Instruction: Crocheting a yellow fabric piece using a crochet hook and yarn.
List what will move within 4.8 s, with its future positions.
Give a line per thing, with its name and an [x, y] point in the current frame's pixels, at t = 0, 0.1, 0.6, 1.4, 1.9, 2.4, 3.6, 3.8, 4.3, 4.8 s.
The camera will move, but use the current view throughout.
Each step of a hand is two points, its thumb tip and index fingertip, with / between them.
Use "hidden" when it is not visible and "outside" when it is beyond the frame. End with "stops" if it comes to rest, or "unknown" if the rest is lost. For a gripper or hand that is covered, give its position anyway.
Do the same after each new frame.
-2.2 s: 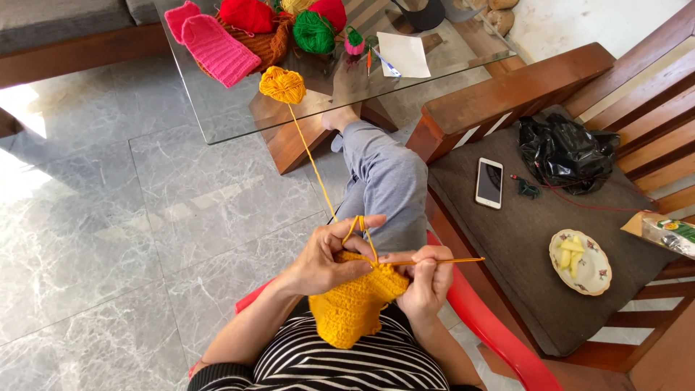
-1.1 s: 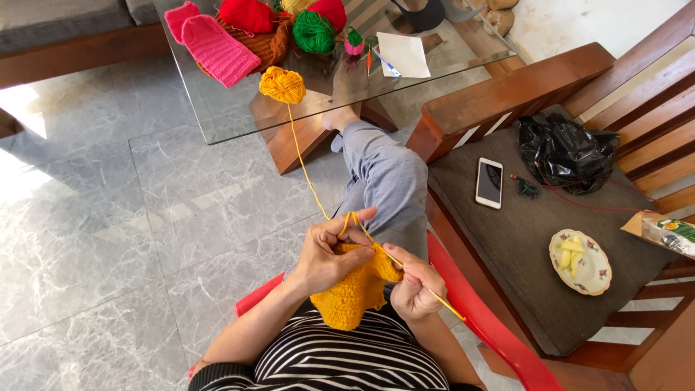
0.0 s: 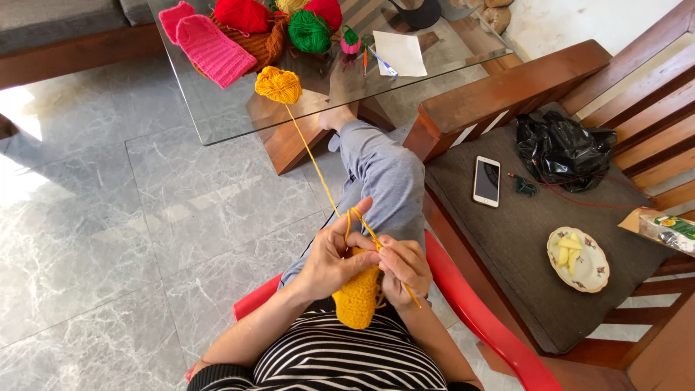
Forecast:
yellow crocheted fabric piece: [356, 291] [354, 291] [346, 291] [346, 298] [343, 303] [349, 294] [351, 300] [351, 303] [345, 295] [334, 302]
orange crochet hook: [394, 269] [395, 264] [410, 278] [413, 284] [419, 300] [416, 301] [396, 281] [395, 275] [401, 285] [426, 290]
left hand: [386, 261]/[375, 201] [386, 260]/[375, 198] [373, 259]/[374, 219] [377, 262]/[381, 223] [369, 265]/[379, 237] [372, 254]/[376, 231] [380, 262]/[376, 220] [382, 260]/[373, 208] [368, 249]/[369, 217] [360, 264]/[374, 243]
right hand: [380, 260]/[380, 253] [383, 261]/[380, 251] [405, 281]/[399, 270] [413, 279]/[408, 280] [416, 295]/[410, 290] [408, 293]/[408, 290] [387, 276]/[390, 270] [385, 272]/[384, 266] [399, 285]/[396, 275] [423, 293]/[421, 284]

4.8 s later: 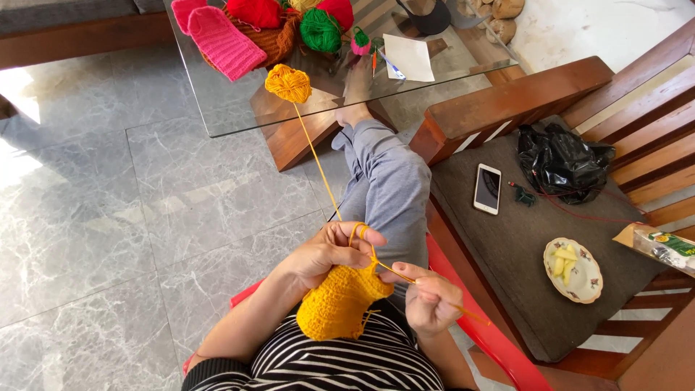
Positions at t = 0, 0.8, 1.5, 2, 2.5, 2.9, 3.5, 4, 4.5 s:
yellow crocheted fabric piece: [340, 300] [362, 303] [351, 302] [359, 303] [357, 306] [353, 297] [346, 301] [358, 294] [363, 292]
orange crochet hook: [432, 292] [403, 271] [398, 283] [400, 277] [399, 270] [411, 282] [429, 297] [428, 292] [421, 286]
left hand: [368, 263]/[382, 243] [390, 266]/[383, 209] [384, 259]/[373, 197] [388, 261]/[376, 204] [391, 266]/[382, 205] [382, 255]/[377, 203] [374, 262]/[389, 226] [381, 253]/[384, 220] [384, 253]/[378, 216]
right hand: [429, 295]/[427, 286] [405, 276]/[398, 264] [392, 283]/[391, 277] [393, 273]/[393, 265] [393, 277]/[388, 265] [412, 280]/[409, 271] [427, 294]/[422, 286] [425, 288]/[417, 280] [425, 285]/[418, 277]

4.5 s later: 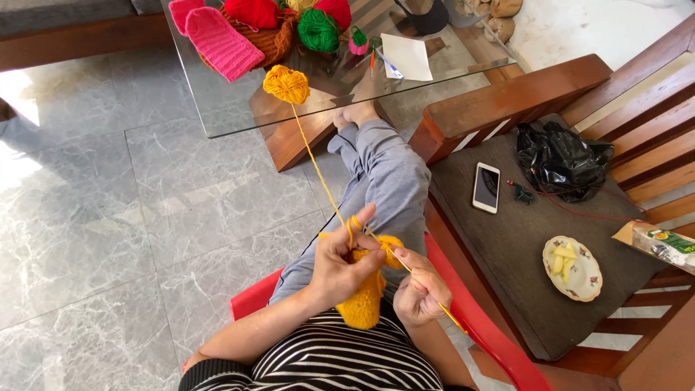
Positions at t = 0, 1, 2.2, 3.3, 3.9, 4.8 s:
yellow crocheted fabric piece: [363, 291] [361, 284] [335, 301] [353, 297] [345, 295] [341, 291]
orange crochet hook: [420, 285] [421, 293] [423, 286] [401, 249] [408, 241] [421, 251]
left hand: [383, 251]/[378, 215] [380, 254]/[380, 211] [369, 263]/[373, 206] [377, 252]/[377, 217] [374, 262]/[367, 207] [372, 260]/[366, 210]
right hand: [424, 283]/[418, 275] [423, 280]/[416, 281] [415, 283]/[400, 276] [417, 250]/[406, 245] [426, 238]/[416, 237] [428, 249]/[416, 245]

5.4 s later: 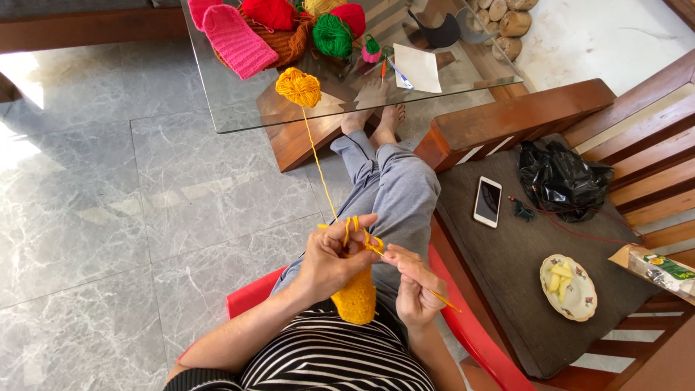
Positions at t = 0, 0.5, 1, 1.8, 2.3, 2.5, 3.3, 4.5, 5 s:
yellow crocheted fabric piece: [354, 290] [354, 296] [348, 298] [339, 296] [337, 298] [340, 298] [358, 293] [360, 299] [357, 286]
orange crochet hook: [413, 278] [413, 255] [419, 253] [416, 287] [424, 274] [418, 278] [433, 270] [405, 260] [416, 278]
left hand: [381, 253]/[376, 218] [384, 274]/[372, 203] [382, 269]/[378, 210] [364, 246]/[372, 225] [369, 253]/[378, 223] [371, 253]/[379, 220] [374, 255]/[368, 200] [380, 265]/[356, 193] [360, 234]/[344, 188]
right hand: [409, 276]/[400, 266] [421, 257]/[401, 250] [436, 251]/[419, 252] [407, 282]/[399, 270] [416, 267]/[408, 264] [407, 271]/[400, 265] [432, 265]/[418, 265] [405, 261]/[394, 255] [407, 273]/[401, 266]

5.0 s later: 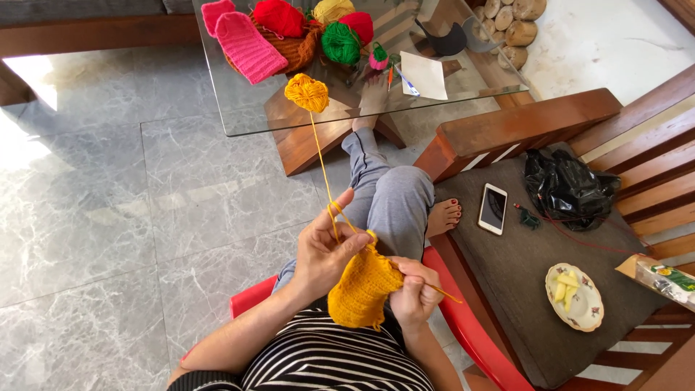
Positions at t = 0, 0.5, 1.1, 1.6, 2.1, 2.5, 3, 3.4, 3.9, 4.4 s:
orange crochet hook: [420, 281] [425, 288] [417, 282] [433, 274] [433, 264] [408, 291] [422, 283] [425, 287] [421, 281] [431, 277]
left hand: [366, 236]/[351, 191] [371, 248]/[361, 256] [358, 230]/[349, 199] [370, 248]/[366, 190] [378, 261]/[386, 215] [370, 246]/[371, 215] [371, 242]/[361, 197] [378, 255]/[372, 200] [367, 244]/[348, 261] [370, 244]/[378, 241]
right hand: [412, 276]/[406, 269] [420, 282]/[415, 274] [410, 279]/[404, 271] [429, 270]/[418, 265] [438, 261]/[427, 261] [399, 287]/[398, 274] [419, 275]/[411, 267] [418, 279]/[412, 272] [418, 275]/[409, 267] [425, 268]/[418, 265]

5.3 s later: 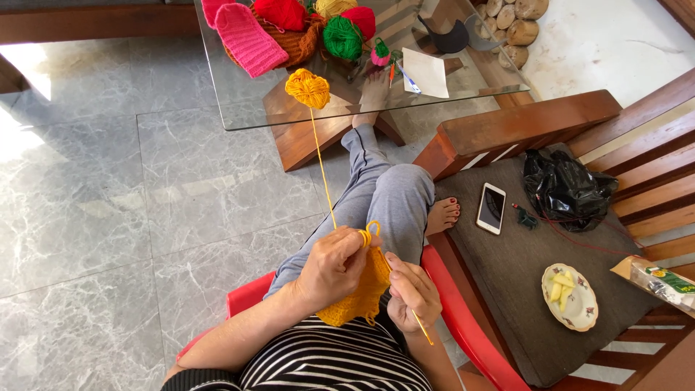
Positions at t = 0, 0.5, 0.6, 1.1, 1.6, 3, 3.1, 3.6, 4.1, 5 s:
yellow crocheted fabric piece: [358, 291] [357, 290] [357, 290] [360, 282] [356, 287] [355, 275] [354, 276] [358, 282] [352, 284] [365, 288]
orange crochet hook: [406, 299] [394, 292] [392, 292] [394, 289] [413, 289] [404, 259] [401, 257] [407, 261] [412, 279] [414, 271]
left hand: [365, 242]/[353, 261] [364, 240]/[367, 242] [368, 241]/[367, 240] [359, 235]/[359, 244] [364, 236]/[372, 236] [362, 231]/[350, 233] [362, 234]/[353, 234] [373, 243]/[361, 232] [370, 234]/[358, 235] [374, 232]/[374, 211]
right hand: [398, 288]/[395, 278] [382, 280]/[383, 270] [384, 281]/[382, 272] [385, 285]/[385, 273] [406, 281]/[400, 273] [400, 259]/[396, 256] [398, 256]/[396, 252] [408, 262]/[395, 254] [404, 274]/[395, 266] [410, 266]/[402, 256]

